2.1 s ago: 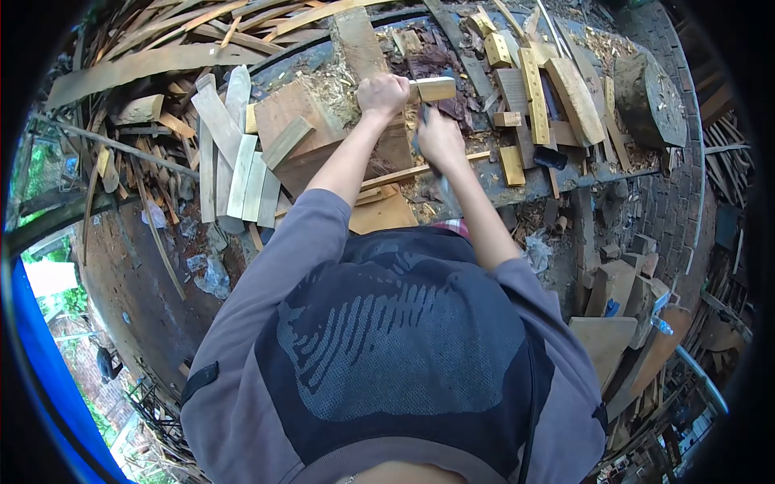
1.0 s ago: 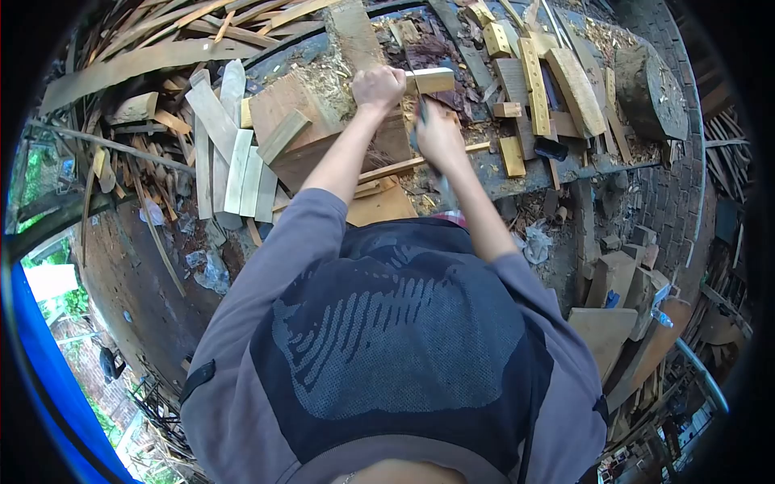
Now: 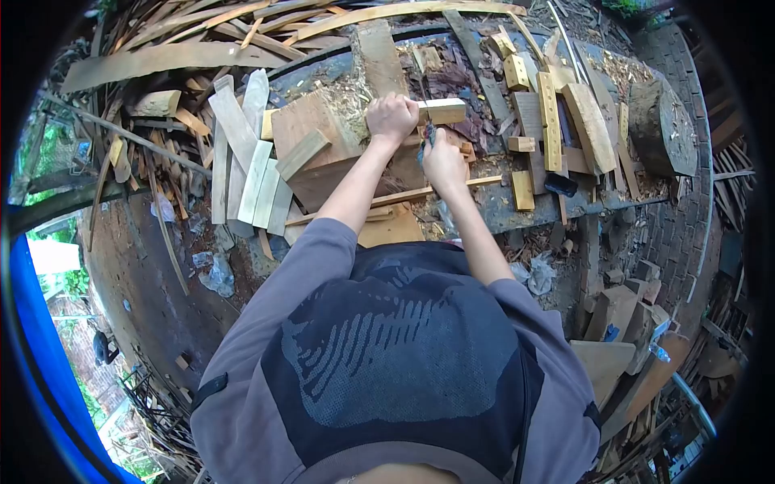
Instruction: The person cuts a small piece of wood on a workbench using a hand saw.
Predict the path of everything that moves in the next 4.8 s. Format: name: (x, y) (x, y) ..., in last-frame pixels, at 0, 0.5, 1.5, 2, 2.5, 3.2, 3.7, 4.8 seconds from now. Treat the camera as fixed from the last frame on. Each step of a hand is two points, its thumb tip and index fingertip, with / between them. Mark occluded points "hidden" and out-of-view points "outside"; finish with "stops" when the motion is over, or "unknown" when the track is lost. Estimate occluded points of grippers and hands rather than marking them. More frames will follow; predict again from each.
hand saw with cloth-wrapped handle: (430, 131) (432, 138) (438, 144) (443, 156) (464, 149) (513, 125) (548, 127) (509, 98)
yellow-brown wooden block: (421, 113) (421, 108) (427, 105) (424, 102) (421, 120) (437, 110) (453, 124) (430, 110)
left hand: (407, 100)/(400, 108) (407, 92)/(396, 103) (411, 90)/(398, 99) (411, 88)/(398, 97) (425, 111)/(414, 109) (408, 84)/(399, 104) (414, 90)/(401, 124) (402, 92)/(396, 117)
right hand: (427, 143)/(438, 140) (432, 154)/(443, 152) (444, 158)/(447, 154) (446, 165)/(450, 164) (448, 146)/(451, 149) (493, 125)/(502, 112) (534, 105)/(528, 99) (473, 98)/(487, 93)

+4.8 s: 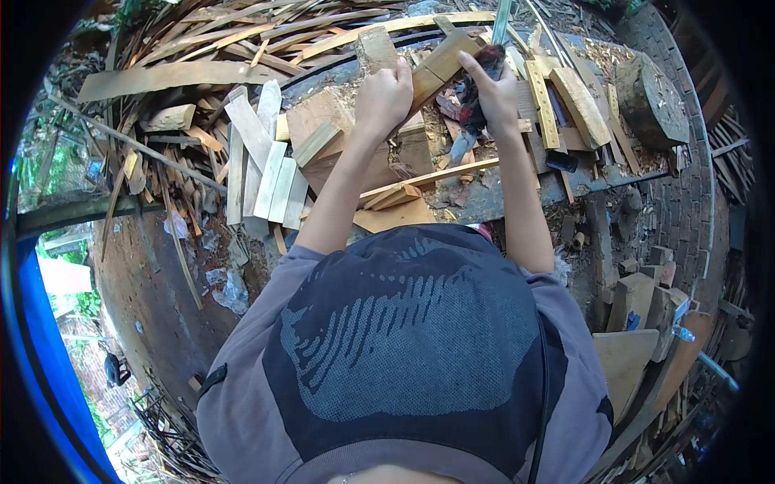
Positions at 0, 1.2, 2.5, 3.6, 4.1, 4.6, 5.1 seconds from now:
hand saw with cloth-wrapped handle: (492, 58) (445, 130) (443, 131) (427, 128) (429, 132) (428, 133) (426, 100)
yellow-brown wooden block: (429, 75) (419, 100) (420, 97) (401, 99) stops
left hand: (403, 60)/(401, 87) (407, 86)/(384, 74) (399, 78)/(377, 64) (384, 87)/(361, 80) stops
right hand: (461, 59)/(474, 59) (446, 142)/(457, 143) (444, 142)/(454, 143) (426, 135)/(438, 139) (431, 141)/(439, 139) (429, 143)/(437, 145) (423, 109)/(433, 112)

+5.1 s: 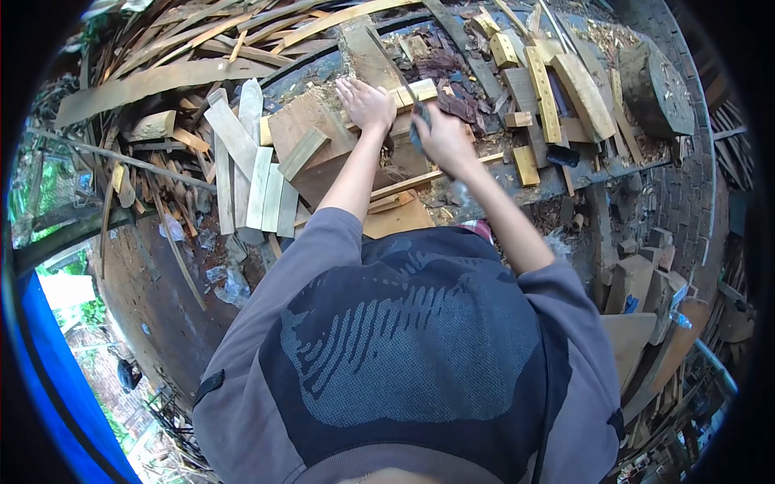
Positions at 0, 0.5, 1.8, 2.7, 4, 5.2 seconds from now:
hand saw with cloth-wrapped handle: (418, 106) (414, 128) (431, 169) (470, 145) (445, 132) (475, 138)
yellow-brown wooden block: (395, 99) (393, 100) (375, 96) (382, 98) (291, 245) (307, 149)
left hand: (375, 87)/(347, 78) (374, 87)/(346, 80) (369, 76)/(342, 70) (391, 97)/(376, 69) (288, 237)/(264, 237) (316, 160)/(287, 131)
right hand: (416, 118)/(426, 118) (412, 137)/(423, 136) (429, 177)/(432, 163) (465, 153)/(473, 153) (445, 151)/(456, 133) (474, 161)/(489, 144)

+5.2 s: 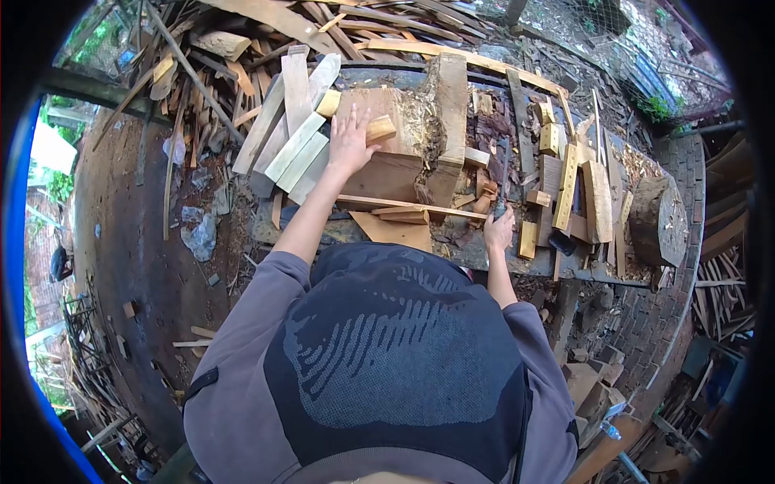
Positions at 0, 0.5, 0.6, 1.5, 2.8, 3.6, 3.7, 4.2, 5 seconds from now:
yellow-brown wooden block: (372, 131) (373, 107) (377, 97) (359, 105) (383, 123) (371, 109) stops
grey-brown wooden block: hidden (372, 126) (373, 119) (373, 103) (395, 126) (386, 135) (387, 135) (415, 133) (416, 130)
pale whitish wooden slat: (294, 146) (294, 146) (294, 146) (294, 146) (294, 146) (294, 146) (294, 146) (299, 144) (297, 166)
left hand: (372, 145)/(367, 106) (367, 133)/(364, 117) (376, 123)/(371, 109) (379, 121)/(364, 100) (384, 152)/(376, 129) (347, 92)/(328, 85) (310, 115)/(291, 111) (291, 171)/(276, 164) (300, 203)/(297, 199)
right hand: (492, 214)/(510, 206) (493, 211)/(508, 205) (493, 212)/(508, 205) (491, 217)/(505, 212) (392, 145)/(386, 106) (408, 139)/(410, 116) (407, 141)/(409, 116) (426, 152)/(441, 136) (430, 147)/(443, 130)

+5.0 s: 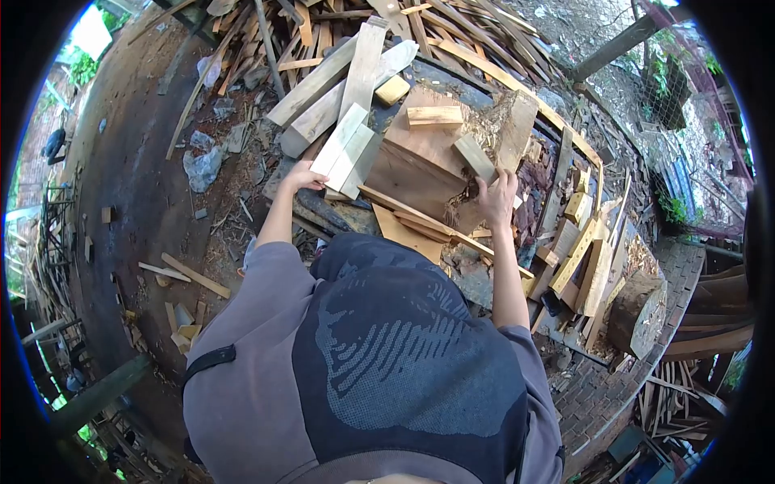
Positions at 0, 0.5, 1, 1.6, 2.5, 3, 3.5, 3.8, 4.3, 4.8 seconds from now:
grey-brown wooden block: (476, 159) (476, 159) (476, 159) (479, 153) (483, 155) (483, 155) (483, 155) (483, 155) (492, 145) (518, 151)
pair of pale and grey wooden slats: (356, 161) (356, 161) (358, 151) (360, 157) (440, 155) (438, 142) (430, 146) (432, 144) (436, 146) (431, 154)
left hand: (329, 178)/(326, 172) (320, 162)/(306, 153) (355, 180)/(337, 155) (357, 179)/(343, 168) (436, 173)/(432, 169) (439, 165)/(437, 159) (431, 166)/(431, 162) (432, 163)/(432, 159) (434, 164)/(430, 161) (421, 173)/(420, 170)
right hand: (481, 179)/(500, 168) (487, 185)/(507, 167) (494, 201)/(498, 194) (478, 176)/(495, 157) (452, 160)/(458, 148) (444, 156)/(460, 132) (434, 158)/(451, 134) (439, 152)/(452, 132) (487, 157)/(505, 142) (452, 126)/(454, 98)

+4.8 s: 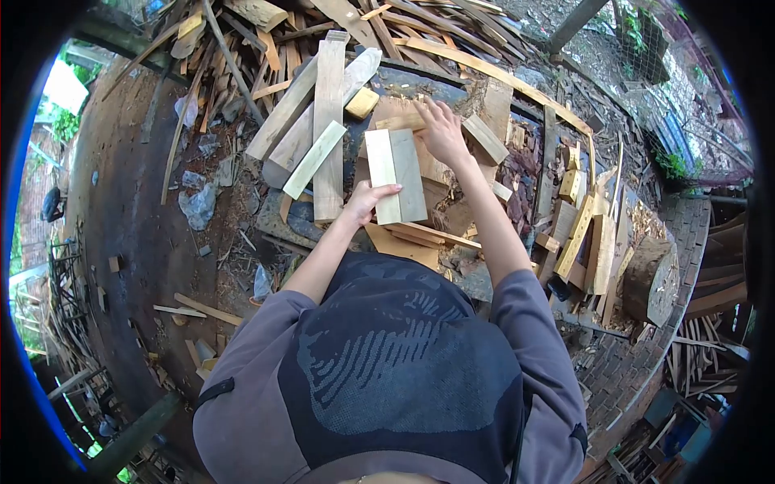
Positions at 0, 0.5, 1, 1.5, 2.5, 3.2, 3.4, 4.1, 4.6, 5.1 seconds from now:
yellow-brown wooden block: (401, 122) (449, 135) (412, 144) (405, 145) (439, 134) (462, 156) (449, 176) (473, 197) (504, 215) (507, 231)
pair of pale and grey wooden slats: (395, 175) (405, 175) (407, 177) (406, 179) (428, 124) (428, 203) (417, 220) (428, 229) (444, 238) (447, 253)
left hand: (398, 187)/(398, 183) (407, 186)/(407, 182) (410, 185)/(410, 182) (410, 186)/(410, 180) (418, 167)/(419, 153) (428, 217)/(424, 205) (417, 232)/(414, 222) (425, 243)/(425, 229) (437, 252)/(437, 236) (439, 271)/(439, 256)
right hand: (422, 132)/(419, 103) (460, 150)/(472, 130) (428, 156)/(432, 132) (425, 159)/(425, 131) (453, 158)/(457, 110) (453, 181)/(472, 147) (449, 182)/(454, 173) (474, 202)/(469, 195) (509, 213)/(497, 210) (509, 221)/(496, 221)

